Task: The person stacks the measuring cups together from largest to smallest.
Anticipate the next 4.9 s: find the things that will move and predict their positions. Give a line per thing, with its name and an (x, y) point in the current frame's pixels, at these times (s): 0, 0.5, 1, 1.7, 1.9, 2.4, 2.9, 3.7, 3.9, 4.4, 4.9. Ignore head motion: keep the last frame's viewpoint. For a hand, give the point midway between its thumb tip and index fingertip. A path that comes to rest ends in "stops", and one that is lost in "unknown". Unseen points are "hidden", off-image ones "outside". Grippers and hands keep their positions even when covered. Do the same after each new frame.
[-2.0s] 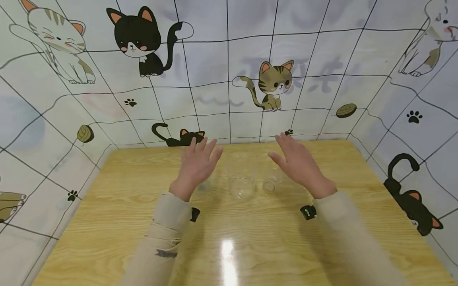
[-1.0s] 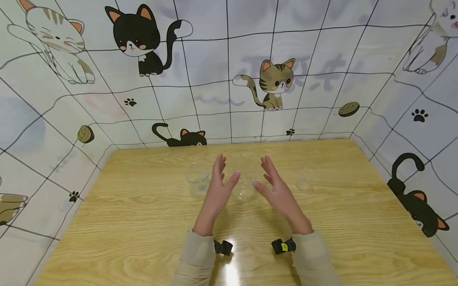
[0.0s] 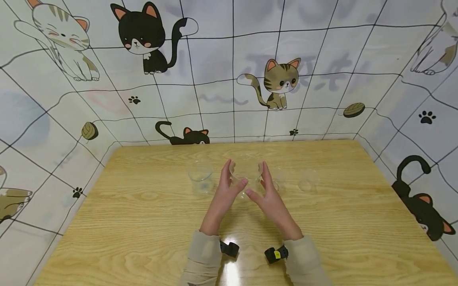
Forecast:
large clear measuring cup: (245, 176) (245, 176) (245, 176) (245, 176) (245, 176) (245, 176) (245, 185) stops
left hand: (240, 169) (243, 175) (241, 175) (241, 180) (241, 179) (241, 180) (243, 182) stops
right hand: (259, 176) (258, 178) (257, 178) (258, 181) (257, 181) (254, 183) (253, 186) stops

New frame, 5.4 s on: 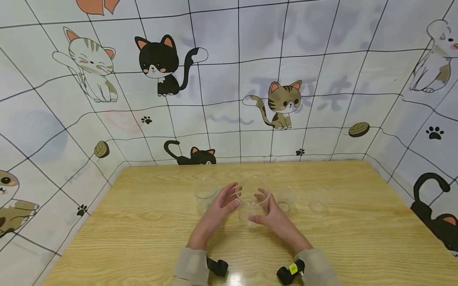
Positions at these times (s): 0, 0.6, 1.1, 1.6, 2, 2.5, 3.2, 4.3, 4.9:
left hand: (241, 192) (231, 183) (202, 173) (202, 176) (211, 180) (211, 183) (209, 184) (206, 188) (207, 189)

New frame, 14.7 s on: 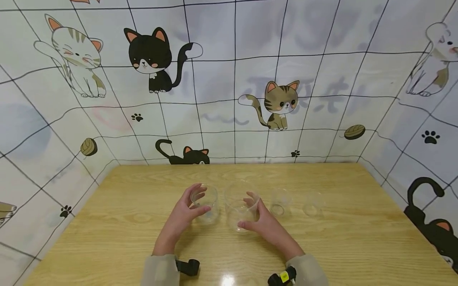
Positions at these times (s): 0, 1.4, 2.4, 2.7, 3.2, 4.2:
medium clear measuring cup: (206, 203) (207, 196) (205, 190) (204, 188) (203, 183) (205, 180)
left hand: (208, 195) (208, 185) (205, 180) (204, 178) stops

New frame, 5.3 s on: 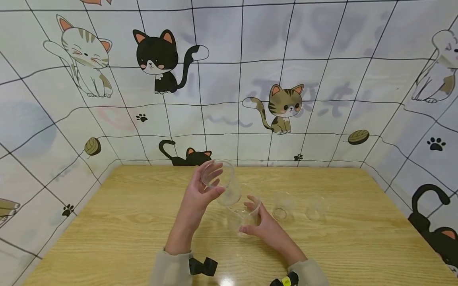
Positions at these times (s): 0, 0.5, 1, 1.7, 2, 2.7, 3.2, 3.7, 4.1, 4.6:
medium clear measuring cup: (222, 183) (230, 184) (233, 186) (235, 187) (236, 189) (239, 193) (239, 194) (239, 196) stops
left hand: (222, 174) (231, 176) (233, 177) (235, 177) (236, 179) (241, 185) (238, 182) (240, 186) stops

